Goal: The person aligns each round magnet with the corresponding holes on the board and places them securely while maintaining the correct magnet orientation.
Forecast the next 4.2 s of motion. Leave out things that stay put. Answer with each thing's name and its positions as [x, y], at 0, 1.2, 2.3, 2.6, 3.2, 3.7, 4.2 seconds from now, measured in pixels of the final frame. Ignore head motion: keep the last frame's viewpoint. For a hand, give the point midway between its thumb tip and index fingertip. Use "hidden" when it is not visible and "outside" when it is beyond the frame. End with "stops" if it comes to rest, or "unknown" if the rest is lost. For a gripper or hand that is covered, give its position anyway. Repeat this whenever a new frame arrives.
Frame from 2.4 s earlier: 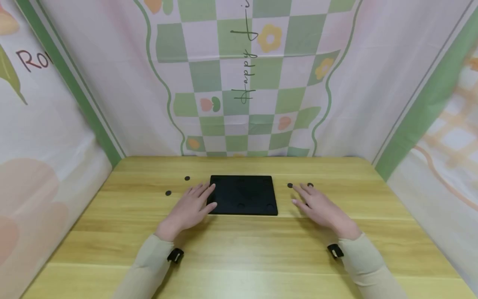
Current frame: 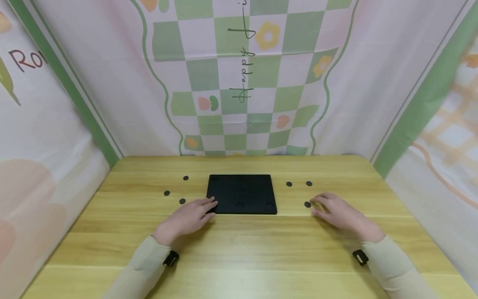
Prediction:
small round black magnet: [308, 204] [308, 204] [306, 203] [306, 202] [306, 203] [303, 201] [297, 199]
right hand: [321, 205] [319, 206] [316, 204] [317, 205] [317, 205] [314, 203] [309, 201]

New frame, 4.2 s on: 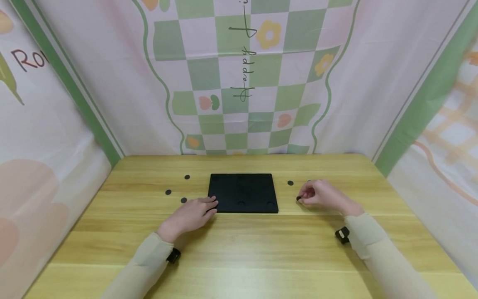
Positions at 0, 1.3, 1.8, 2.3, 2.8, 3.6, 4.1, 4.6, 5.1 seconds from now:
small round black magnet: [299, 198] [286, 198] [281, 200] [279, 199] [274, 201] stops
right hand: [310, 200] [297, 199] [294, 200] [290, 199] [285, 201] [283, 202] stops

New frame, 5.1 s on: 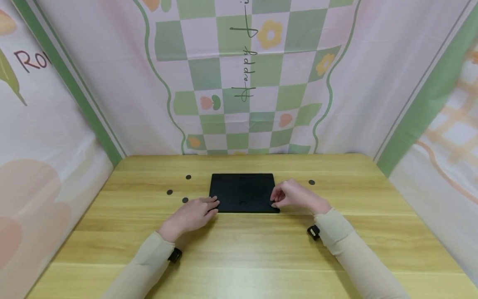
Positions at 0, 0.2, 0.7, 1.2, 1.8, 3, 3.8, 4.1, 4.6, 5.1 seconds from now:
right hand: [282, 204] [282, 204] [282, 204] [282, 204] [286, 202] [298, 198] [301, 190] [302, 187] stops

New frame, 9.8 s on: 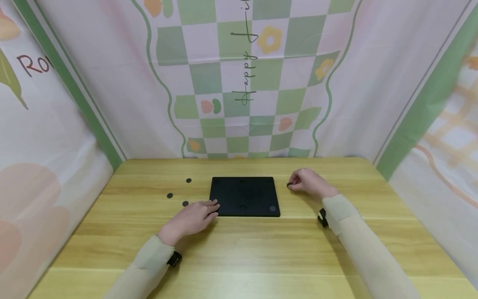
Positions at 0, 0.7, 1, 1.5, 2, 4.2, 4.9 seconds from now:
small round black magnet: [289, 184] [286, 183] [284, 182] [283, 181] [281, 180] [272, 180] [270, 180]
right hand: [299, 186] [297, 184] [295, 184] [294, 183] [292, 182] [282, 181] [279, 181]

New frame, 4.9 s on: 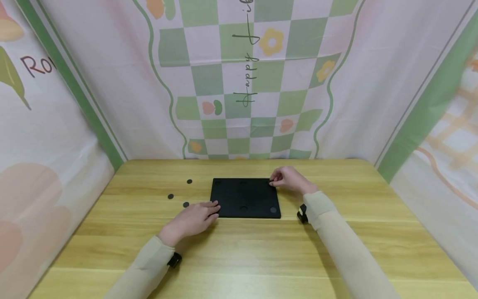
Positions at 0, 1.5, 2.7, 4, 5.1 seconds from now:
right hand: [280, 183] [279, 184] [283, 186] [307, 189] [318, 187]

